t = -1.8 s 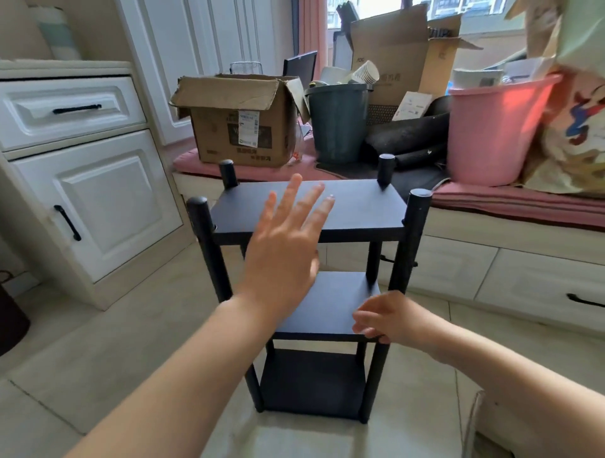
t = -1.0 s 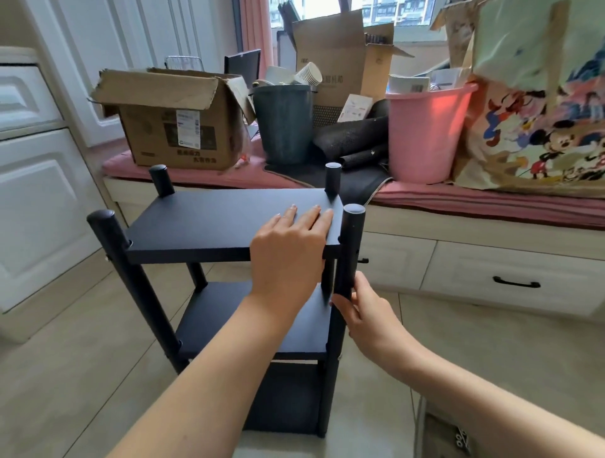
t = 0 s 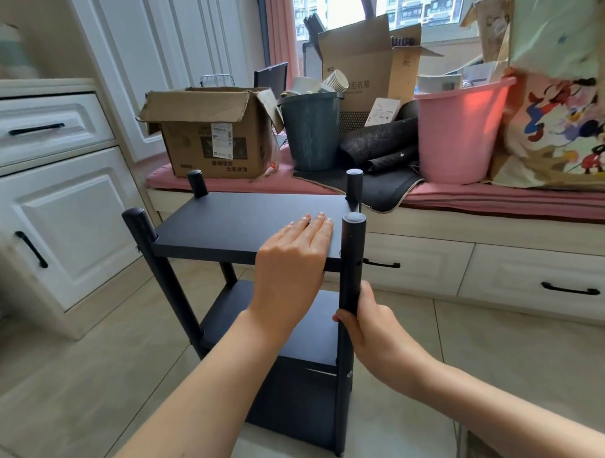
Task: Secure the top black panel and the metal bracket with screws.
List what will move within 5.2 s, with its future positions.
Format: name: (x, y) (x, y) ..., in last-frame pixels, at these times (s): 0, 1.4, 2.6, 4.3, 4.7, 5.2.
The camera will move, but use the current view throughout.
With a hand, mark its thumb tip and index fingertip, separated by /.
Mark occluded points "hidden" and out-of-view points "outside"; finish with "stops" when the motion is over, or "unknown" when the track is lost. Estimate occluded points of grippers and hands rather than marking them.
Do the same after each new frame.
black three-tier shelf rack: (269, 310) (272, 307) (303, 315) (401, 314) (376, 311) (343, 314)
left hand: (312, 247)/(320, 220) (367, 280)/(332, 227) (400, 253)/(377, 237) (455, 256)/(436, 222) (474, 259)/(445, 238) (472, 275)/(445, 249)
right hand: (343, 306)/(346, 306) (334, 308)/(336, 311) (465, 420)/(469, 415) (459, 424)/(449, 421) (436, 416)/(427, 413) (461, 319)/(468, 324)

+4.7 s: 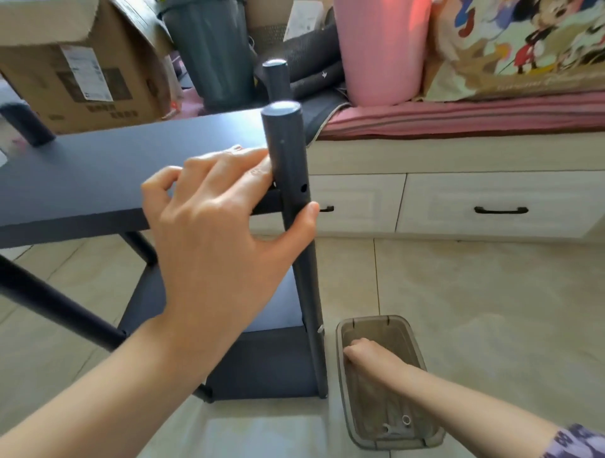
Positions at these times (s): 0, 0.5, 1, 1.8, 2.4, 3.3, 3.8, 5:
black three-tier shelf rack: (208, 283) (134, 302) (132, 301) (101, 311) (129, 306) (125, 308) (128, 306) (132, 305)
silver screw: hidden (340, 284) (303, 211) (291, 226) (289, 224) (284, 218) stops
left hand: (312, 194)/(285, 168) (295, 221)/(272, 184) (261, 265)/(256, 183) (240, 233)/(263, 278) (240, 202)/(269, 209) (233, 205)/(268, 211) (231, 204)/(268, 212) (228, 203)/(272, 209)
right hand: (356, 360)/(349, 358) (334, 273)/(340, 278) (317, 220)/(320, 221) (305, 238)/(311, 243) (298, 234)/(302, 239) (291, 225)/(284, 212) (283, 236)/(283, 223) (289, 224)/(282, 221)

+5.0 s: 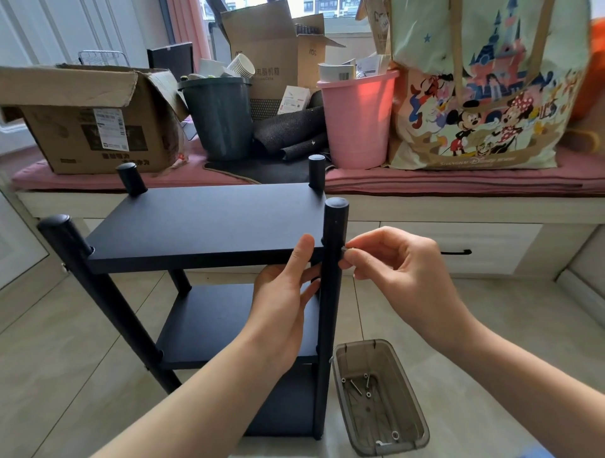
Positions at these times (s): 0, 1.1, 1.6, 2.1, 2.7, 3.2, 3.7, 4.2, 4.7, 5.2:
black three-tier shelf rack: (236, 308) (232, 305) (233, 305) (234, 306) (235, 304) (231, 302) (229, 302) (230, 299) stops
silver screw: (344, 251) (340, 248) (341, 246) (343, 246) (340, 244) (335, 243) (334, 244) (333, 240) (330, 237) (328, 237)
left hand: (311, 241)/(321, 246) (307, 236)/(316, 245) (310, 237)/(318, 242) (312, 235)/(319, 246) (309, 234)/(319, 243) (316, 236)/(321, 239) (316, 243)/(319, 240) (313, 238)/(316, 234) (311, 234)/(314, 229) (312, 231)/(320, 231)
right hand: (346, 254)/(345, 252) (338, 253)/(345, 252) (339, 250)/(344, 249) (342, 254)/(346, 248) (339, 246)/(342, 244) (335, 249)/(336, 242) (332, 250)/(334, 245) (333, 245)/(333, 241) (331, 243)/(334, 238) (329, 242)/(330, 235)

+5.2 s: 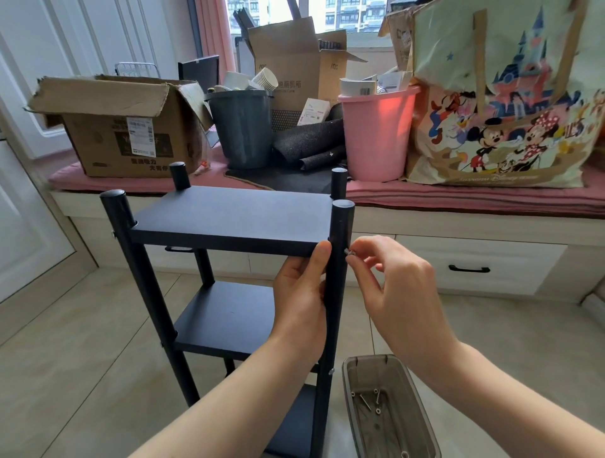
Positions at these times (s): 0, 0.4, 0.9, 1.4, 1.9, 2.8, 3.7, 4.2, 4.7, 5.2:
black three-tier shelf rack: (250, 304) (253, 301) (252, 292) (250, 295) (250, 298) (245, 302) (227, 315) (232, 310) (235, 312) (258, 312)
silver screw: (348, 251) (349, 244) (345, 237) (344, 237) (344, 240) hidden hidden hidden (324, 261) (324, 261)
left hand: (333, 245)/(340, 244) (334, 246)/(340, 240) (330, 235)/(340, 230) (329, 237)/(342, 231) (329, 240)/(342, 231) (322, 248)/(329, 231) (327, 272)/(301, 236) (334, 263)/(299, 230) (332, 259)/(301, 237) (330, 251)/(302, 238)
right hand: (349, 256)/(350, 249) (349, 246)/(350, 243) (347, 240)/(345, 236) (344, 235)/(349, 237) (342, 241)/(350, 242) (333, 247)/(339, 222) (316, 261)/(315, 233) (324, 233)/(303, 251) (336, 260)/(321, 266) (375, 368)/(373, 375)

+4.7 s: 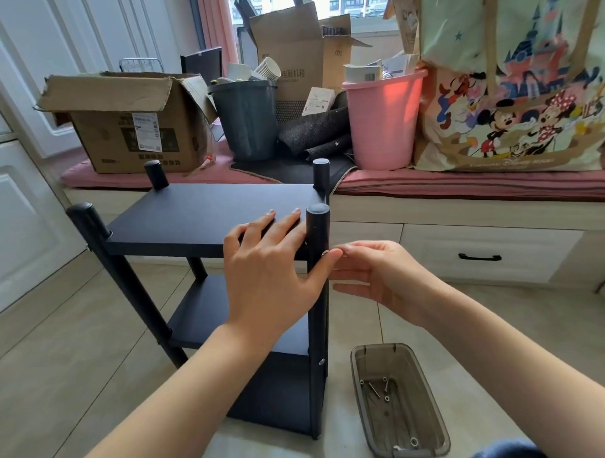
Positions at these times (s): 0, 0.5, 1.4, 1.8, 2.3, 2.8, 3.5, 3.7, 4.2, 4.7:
black three-tier shelf rack: (241, 300) (263, 300) (316, 289) (312, 291) (282, 300) (249, 302) (187, 309) (133, 325) (43, 369) (156, 360)
small silver nut: hidden (366, 378) hidden hidden (358, 347) hidden hidden hidden hidden hidden
left hand: (335, 246)/(305, 226) (334, 239)/(306, 226) (337, 234)/(313, 226) (337, 233)/(310, 228) (341, 236)/(315, 231) (345, 240)/(320, 222) (207, 193)/(199, 195) (119, 193)/(76, 171) outside (36, 397)/(10, 394)
right hand: (341, 248)/(326, 254) (383, 356)/(381, 363) (364, 386)/(361, 379) (364, 382)/(365, 380) (357, 353)/(357, 350) (327, 292)/(318, 300) (253, 263)/(251, 271) (200, 252)/(197, 263) (97, 263)/(92, 273) (135, 323)/(140, 329)

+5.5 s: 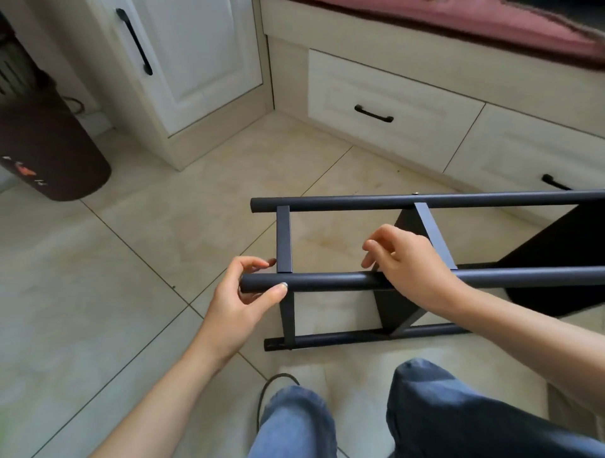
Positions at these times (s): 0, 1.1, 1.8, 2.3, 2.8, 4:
black three-tier shelf rack: (416, 272) (402, 246) (405, 264) stops
silver screw: (285, 284) (279, 299) (274, 319) stops
left hand: (290, 289)/(270, 268) (291, 292)/(295, 253) (283, 313)/(291, 271) (281, 313)/(293, 256) (279, 316)/(291, 258) (282, 316)/(291, 269)
right hand: (367, 240)/(364, 248) (298, 275)/(294, 275) (281, 295)/(286, 294) (285, 294)/(292, 290) (281, 293)/(286, 294) (276, 298)/(280, 301)

